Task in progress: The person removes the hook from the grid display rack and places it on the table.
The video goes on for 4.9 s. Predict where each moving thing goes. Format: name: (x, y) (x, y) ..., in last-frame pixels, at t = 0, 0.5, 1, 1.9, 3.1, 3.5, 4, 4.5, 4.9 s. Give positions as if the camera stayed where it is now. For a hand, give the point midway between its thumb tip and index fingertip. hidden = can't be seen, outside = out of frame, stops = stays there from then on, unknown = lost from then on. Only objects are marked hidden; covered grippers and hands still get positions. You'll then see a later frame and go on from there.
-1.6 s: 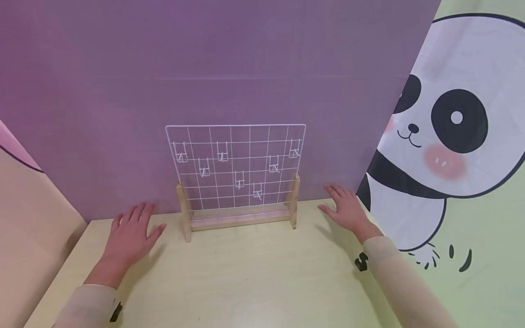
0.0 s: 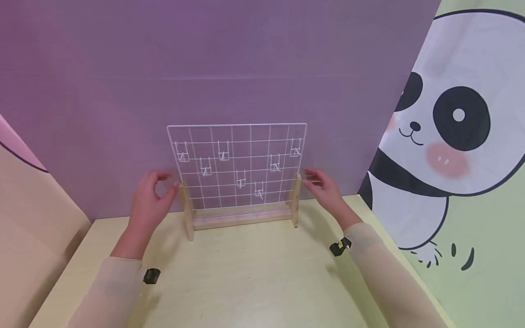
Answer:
white wire hook: (183, 155) (183, 155) (183, 155) (183, 155) (177, 165) (179, 176) (187, 190) (197, 202) (202, 210)
left hand: (170, 179) (173, 163) (177, 158) (178, 159) (169, 170) (171, 182) (179, 197) (188, 209) (193, 217)

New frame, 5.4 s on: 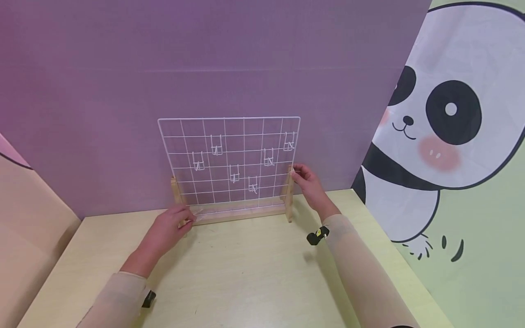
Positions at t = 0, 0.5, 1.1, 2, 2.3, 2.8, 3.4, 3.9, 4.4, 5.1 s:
white wire hook: (199, 216) (200, 221) (201, 224) (200, 226) stops
left hand: (189, 221) (190, 227) (191, 231) (191, 236) (191, 237) (191, 237) (192, 221) (189, 198) (190, 178) (194, 170)

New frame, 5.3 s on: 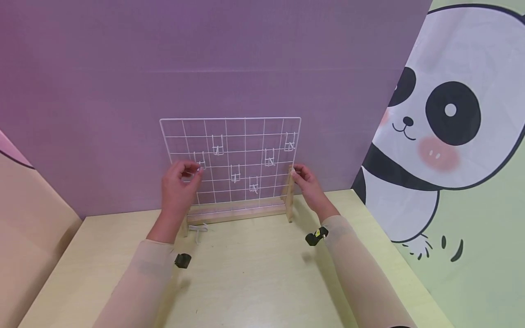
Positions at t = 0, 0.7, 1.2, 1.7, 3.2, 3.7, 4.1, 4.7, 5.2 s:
white wire hook: (200, 164) (199, 159) (196, 159) (198, 168) (213, 197) (217, 207) (220, 214) (222, 221) (222, 225)
left hand: (196, 169) (192, 163) (190, 163) (191, 172) (202, 203) (206, 211) (209, 216) (210, 223) (210, 225)

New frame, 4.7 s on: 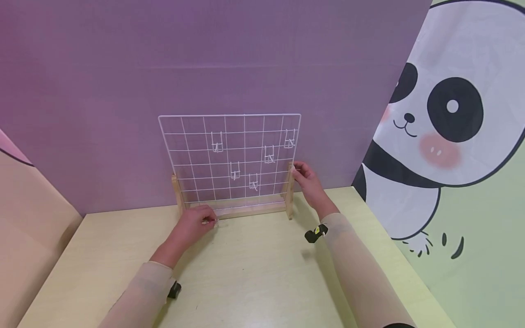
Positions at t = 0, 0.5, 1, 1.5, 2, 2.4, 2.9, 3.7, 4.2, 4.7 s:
left hand: (210, 221) (210, 223) (211, 226) (212, 229) (210, 229) (210, 229) (210, 220) (209, 178) (209, 155) (212, 149)

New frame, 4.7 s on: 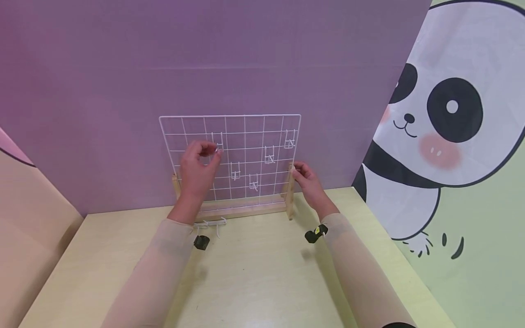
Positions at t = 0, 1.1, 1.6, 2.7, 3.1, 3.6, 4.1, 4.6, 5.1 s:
white wire hook: (217, 145) (218, 142) (217, 140) (211, 156) (210, 165) (209, 175) (211, 187) (216, 194) (225, 199)
left hand: (213, 149) (212, 147) (210, 144) (203, 161) (202, 169) (201, 180) (201, 192) (206, 198) (214, 203)

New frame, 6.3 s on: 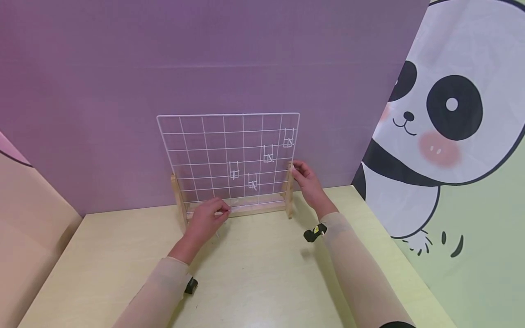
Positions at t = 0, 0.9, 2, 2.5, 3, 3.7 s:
white wire hook: (235, 208) (238, 217) (239, 220) stops
left hand: (224, 211) (227, 219) (228, 222) (229, 225) (228, 225) (229, 205)

